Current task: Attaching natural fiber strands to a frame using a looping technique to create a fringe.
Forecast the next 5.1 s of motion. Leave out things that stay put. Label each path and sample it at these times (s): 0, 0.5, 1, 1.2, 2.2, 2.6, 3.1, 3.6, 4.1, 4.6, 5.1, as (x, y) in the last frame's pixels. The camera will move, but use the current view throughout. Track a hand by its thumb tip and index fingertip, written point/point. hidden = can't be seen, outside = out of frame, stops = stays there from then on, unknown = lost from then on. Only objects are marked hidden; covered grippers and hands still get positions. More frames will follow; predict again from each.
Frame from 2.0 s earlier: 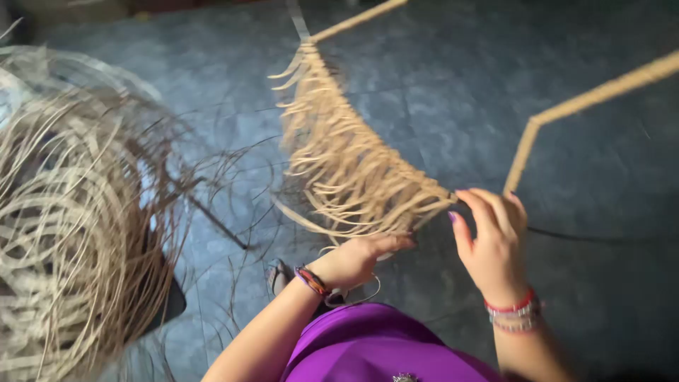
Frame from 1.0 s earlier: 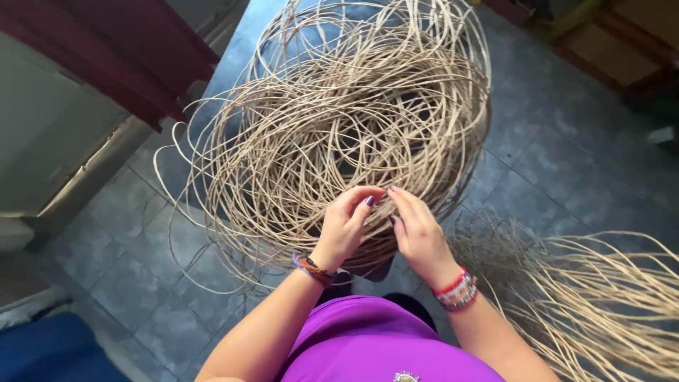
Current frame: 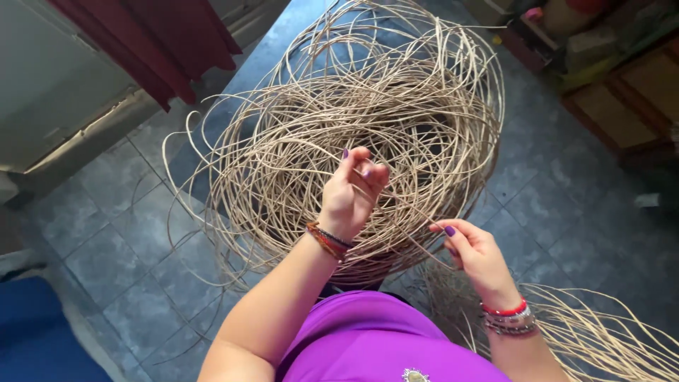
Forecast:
tan natural fiber strand: (408, 208) (458, 222) (430, 221) (439, 233) (436, 230) (443, 223) (439, 229) (431, 244) (433, 233) (446, 269) (463, 331)
left hand: (348, 151)/(366, 150) (392, 186)/(409, 206) (361, 159)/(369, 164) (411, 196)/(425, 204) (381, 151)/(390, 158) (345, 132)/(359, 133) (343, 127)/(350, 130) (354, 130)/(357, 130) (388, 167)/(404, 175) (433, 219)/(456, 219) (477, 294)/(495, 309)
right hand: (449, 229)/(434, 228) (472, 219)/(456, 228) (470, 235)/(462, 232) (457, 225)/(449, 218) (469, 241)/(455, 245) (472, 248)/(461, 250) (471, 240)/(454, 245) (464, 238)/(447, 242) (460, 245)/(441, 246) (451, 284)/(440, 280) (452, 373)/(444, 360)

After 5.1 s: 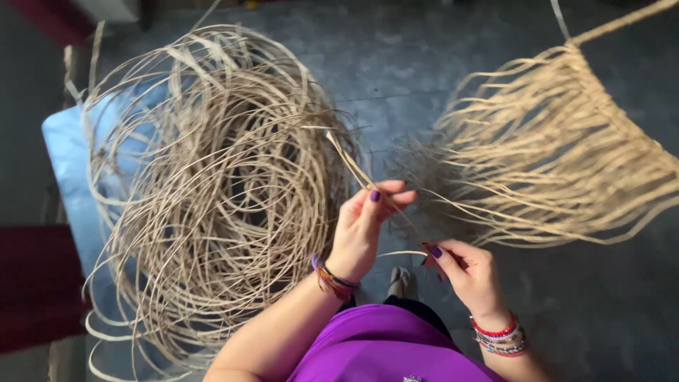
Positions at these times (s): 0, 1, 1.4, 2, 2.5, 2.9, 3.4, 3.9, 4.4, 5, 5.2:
tan natural fiber strand: (405, 220) outside outside (662, 343) (663, 297) (655, 279) (666, 237) (667, 233) (675, 225) outside (666, 181)
left hand: (377, 193)/(401, 185) outside (550, 331)/(543, 327) (545, 293)/(532, 288) (578, 267)/(580, 262) (640, 300)/(660, 265) (593, 201)/(604, 199) (601, 197)/(605, 194) (599, 204)/(602, 201) (677, 259)/outside (662, 224)/(669, 179)
right hand: (434, 249)/(424, 246) outside outside outside outside (660, 289)/(652, 291) outside outside outside outside outside

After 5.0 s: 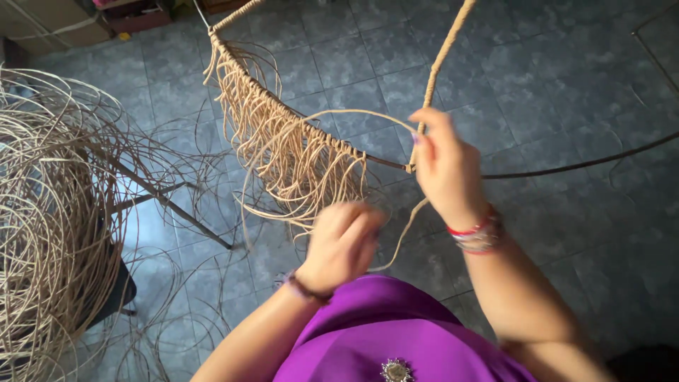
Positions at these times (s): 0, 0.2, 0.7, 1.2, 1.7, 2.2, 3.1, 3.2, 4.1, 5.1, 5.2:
tan natural fiber strand: (382, 117) (376, 155) (394, 186) (408, 180) (402, 172) (401, 178) (391, 174) (389, 174) (393, 178) (396, 198) (390, 196)
left hand: (377, 237)/(383, 222) (391, 199)/(376, 152) (416, 257)/(407, 257) (405, 163)/(394, 165) (364, 181)/(374, 166) (388, 183)/(393, 178) (388, 166)/(384, 163) (379, 171)/(381, 168) (390, 171)/(390, 162) (387, 207)/(407, 185) (379, 200)/(403, 188)
right hand: (425, 140)/(417, 121) (395, 155)/(393, 158) (416, 198)/(394, 193) (409, 192)/(417, 178) (421, 182)/(417, 180) (404, 194)/(394, 190) (399, 176)/(389, 177) (401, 178)/(391, 179) (404, 184)/(393, 183) (404, 196)/(393, 194) (404, 199)/(393, 199)

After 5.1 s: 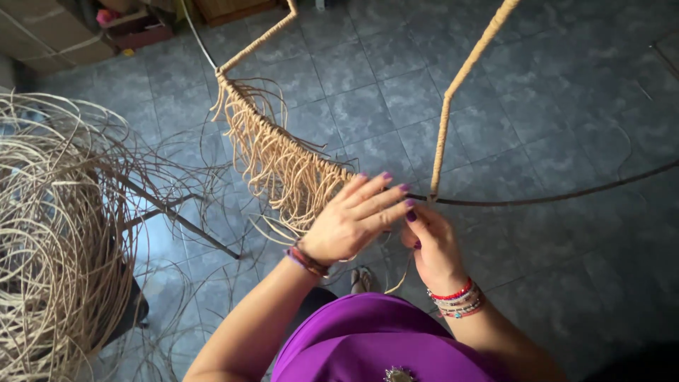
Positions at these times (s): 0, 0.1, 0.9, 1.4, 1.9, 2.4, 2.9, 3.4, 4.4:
tan natural fiber strand: (401, 215) (395, 215) (374, 205) (378, 209) (362, 225) (359, 218) (359, 198) hidden hidden
left hand: (392, 226)/(411, 204) (383, 222)/(407, 207) (341, 110)/(341, 144) (348, 207)/(353, 240) (323, 240)/(327, 272) (343, 255)/(341, 277) (343, 243)/(371, 233) (226, 269)/(236, 247) outside
right hand: (409, 212)/(398, 211) (408, 216)/(397, 216) (389, 226)/(372, 228) (390, 237)/(377, 244) (388, 219)/(388, 212) (382, 206)/(387, 205) (384, 189)/(395, 188) (273, 271)/(254, 260) (12, 272)/outside

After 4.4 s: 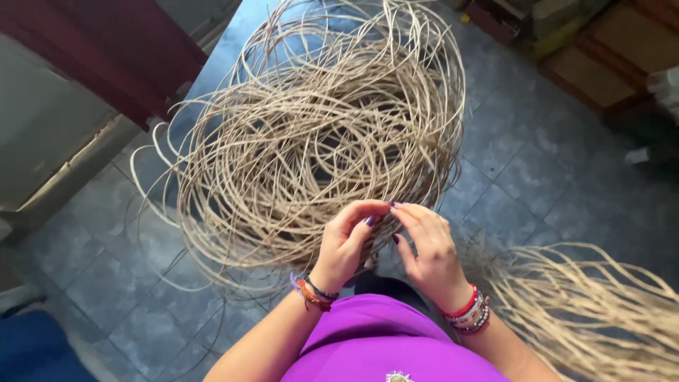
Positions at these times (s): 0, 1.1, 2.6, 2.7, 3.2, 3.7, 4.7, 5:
tan natural fiber strand: hidden (425, 197) (362, 268) (364, 258) (333, 272) (346, 274) outside outside
left hand: (371, 218)/(386, 207) (373, 137)/(388, 133) (285, 168)/(293, 179) (309, 177)/(319, 196) (314, 201)/(320, 224) (340, 292)/(339, 316) outside outside
right hand: (395, 235)/(392, 212) (453, 218)/(440, 231) (408, 310)/(398, 312) (396, 293)/(382, 290) (340, 290)/(332, 296) (340, 320)/(327, 325) outside outside

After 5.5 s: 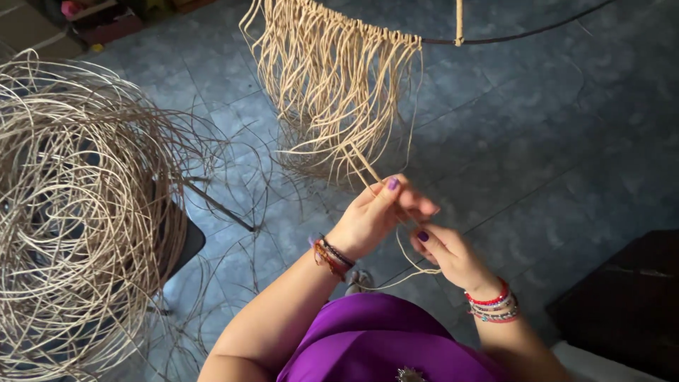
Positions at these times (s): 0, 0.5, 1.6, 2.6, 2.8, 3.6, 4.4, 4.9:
tan natural fiber strand: (401, 215) (444, 240) (440, 202) (404, 141) (413, 146) (442, 90) (422, 51) (442, 75)
left hand: (399, 179)/(407, 202) (429, 233)/(438, 208) (450, 213)/(451, 158) (345, 150)/(347, 144) (415, 159)/(418, 129) (416, 103)/(420, 107) (436, 85)/(426, 52) (460, 108)/(460, 129)
right hand: (421, 227)/(419, 254) (444, 227)/(441, 235) (443, 202)/(442, 207) (450, 147)/(438, 146) (425, 152)/(410, 145) (464, 82)/(451, 86) (435, 42)/(432, 44) (455, 84)/(442, 86)

